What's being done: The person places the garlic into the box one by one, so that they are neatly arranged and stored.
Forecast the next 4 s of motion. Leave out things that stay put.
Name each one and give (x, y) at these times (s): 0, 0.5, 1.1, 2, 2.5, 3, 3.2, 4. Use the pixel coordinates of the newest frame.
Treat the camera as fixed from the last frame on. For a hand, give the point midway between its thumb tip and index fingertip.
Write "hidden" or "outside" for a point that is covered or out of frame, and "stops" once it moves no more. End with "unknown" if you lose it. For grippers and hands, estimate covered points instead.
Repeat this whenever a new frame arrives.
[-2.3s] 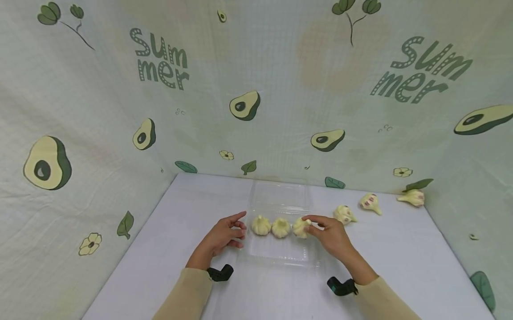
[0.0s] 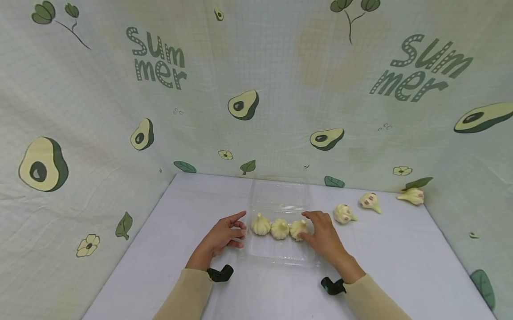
right hand: (304, 227) (304, 226) (320, 217) (348, 215) (348, 216) (348, 216) (348, 214) (344, 211)

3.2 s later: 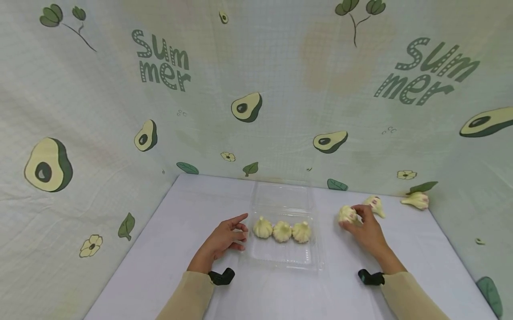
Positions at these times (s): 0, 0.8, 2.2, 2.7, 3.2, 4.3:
white garlic bulb with purple marks: (348, 215) (349, 213) (343, 215) (336, 217) (323, 220) (292, 229)
right hand: (351, 218) (347, 214) (344, 215) (341, 215) (330, 217) (296, 226)

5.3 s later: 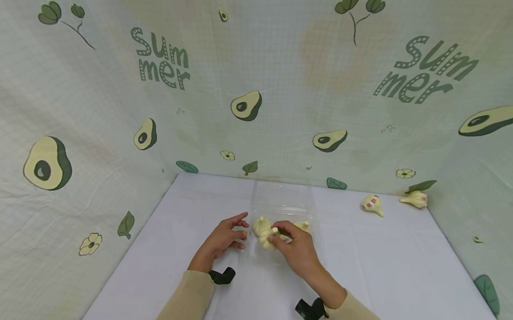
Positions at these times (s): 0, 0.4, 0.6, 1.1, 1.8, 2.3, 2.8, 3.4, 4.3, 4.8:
white garlic bulb with purple marks: (269, 237) (261, 245) stops
right hand: (271, 237) (261, 243) (260, 246) (260, 248) (261, 247) (269, 234) (345, 196) (376, 195) (380, 204) (374, 205)

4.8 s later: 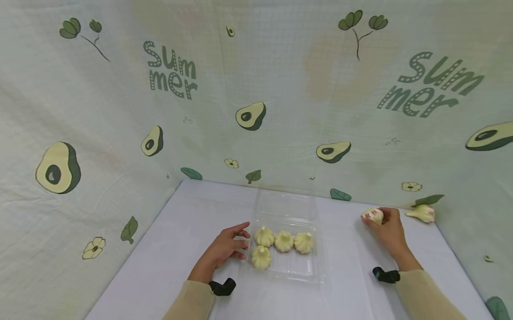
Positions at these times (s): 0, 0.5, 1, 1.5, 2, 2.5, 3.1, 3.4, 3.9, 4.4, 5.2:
white garlic bulb with purple marks: (374, 216) (369, 215) (367, 214) (362, 215) (350, 221) (342, 227) (332, 233) (323, 238) (306, 247) (288, 256) (282, 261)
right hand: (379, 216) (373, 213) (367, 210) (364, 215) (355, 219) (348, 224) (338, 231) (330, 234) (312, 243) (291, 255) (284, 262)

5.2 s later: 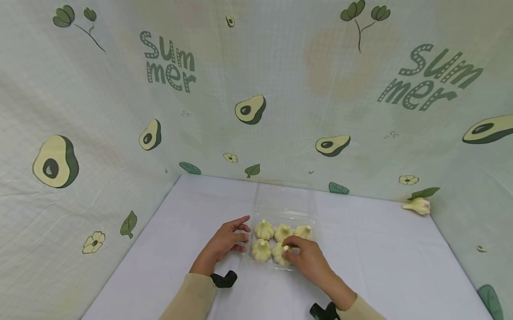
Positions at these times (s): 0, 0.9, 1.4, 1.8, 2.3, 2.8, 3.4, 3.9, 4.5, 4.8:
long-stemmed white garlic bulb: (419, 206) (419, 206) (419, 206) (419, 206) (419, 206) (419, 206) (419, 206) (420, 202) (415, 204) (408, 208)
right hand: (284, 255) (283, 253) (284, 244) (297, 233) (352, 200) (393, 187) (427, 191) (425, 198) (422, 207) (414, 210)

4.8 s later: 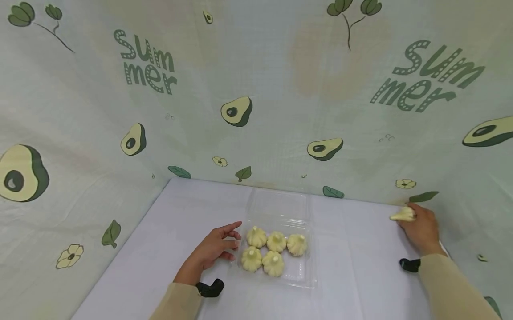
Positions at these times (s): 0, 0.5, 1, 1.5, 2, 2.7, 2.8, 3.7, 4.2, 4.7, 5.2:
long-stemmed white garlic bulb: (405, 214) (401, 215) (389, 213) (377, 214) (366, 220) (347, 228) (343, 228) (320, 243) (312, 251) (300, 262) (295, 271)
right hand: (412, 214) (407, 213) (394, 212) (384, 212) (374, 213) (357, 221) (354, 221) (330, 235) (321, 242) (309, 253) (302, 264)

